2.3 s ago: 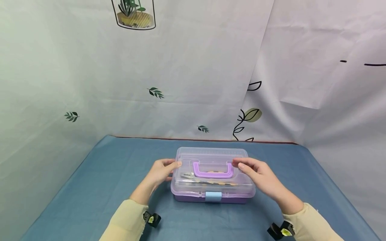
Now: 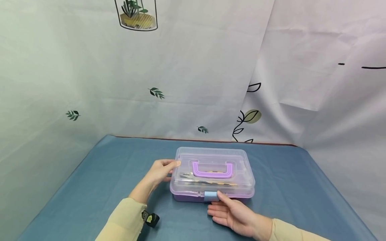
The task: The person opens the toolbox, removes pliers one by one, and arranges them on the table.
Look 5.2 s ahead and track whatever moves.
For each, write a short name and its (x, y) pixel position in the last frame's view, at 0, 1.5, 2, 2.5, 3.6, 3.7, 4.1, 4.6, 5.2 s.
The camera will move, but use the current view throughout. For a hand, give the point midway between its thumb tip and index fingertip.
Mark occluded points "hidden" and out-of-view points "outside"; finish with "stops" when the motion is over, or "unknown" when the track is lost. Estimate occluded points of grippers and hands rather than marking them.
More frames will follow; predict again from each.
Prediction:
purple toolbox with clear lid: (212, 175) (210, 167) stops
left hand: (175, 163) (176, 155) stops
right hand: (214, 203) (213, 188) (213, 189) (211, 195) (211, 198) (211, 198) (211, 202) stops

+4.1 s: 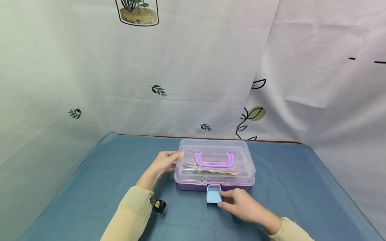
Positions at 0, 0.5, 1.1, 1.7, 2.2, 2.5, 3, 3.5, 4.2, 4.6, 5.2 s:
left hand: (179, 154) (179, 154) (179, 154) (179, 154) (176, 152) (175, 150) (179, 158) (180, 164) unknown
right hand: (215, 202) (216, 202) (214, 204) (212, 201) (222, 189) (240, 170) (250, 159) (246, 166) (246, 170) (244, 172) (241, 170)

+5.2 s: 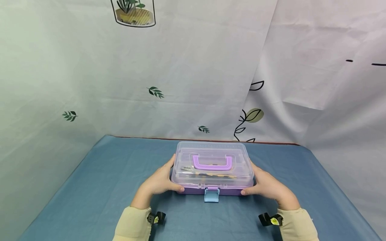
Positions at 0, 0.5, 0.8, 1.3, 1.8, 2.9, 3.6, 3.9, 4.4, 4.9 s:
left hand: (177, 171) (177, 170) (177, 169) (177, 168) (178, 165) (177, 160) (176, 157) stops

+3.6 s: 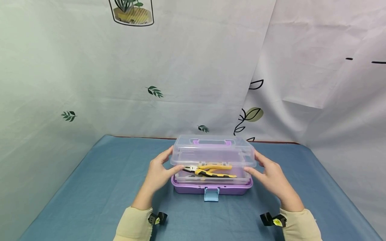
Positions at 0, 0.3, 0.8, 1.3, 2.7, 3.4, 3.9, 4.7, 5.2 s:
left hand: (175, 157) (175, 156) (176, 155) (174, 155) (173, 149) (174, 145) (174, 141) (174, 135) (175, 132)
right hand: (247, 159) (247, 158) (248, 157) (247, 155) (248, 152) (249, 149) (247, 145) (247, 140) (246, 137)

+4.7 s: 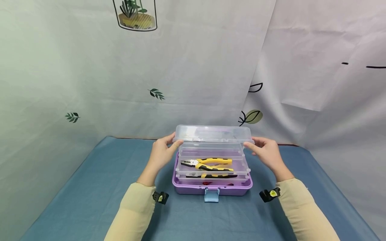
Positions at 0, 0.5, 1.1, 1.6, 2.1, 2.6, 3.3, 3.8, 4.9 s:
left hand: (175, 136) (176, 133) (176, 129) (174, 128) (173, 128) (174, 127) (174, 131) (173, 136) (173, 135)
right hand: (246, 141) (245, 138) (245, 135) (244, 132) (244, 128) (249, 127) (247, 128) (246, 128) (241, 131)

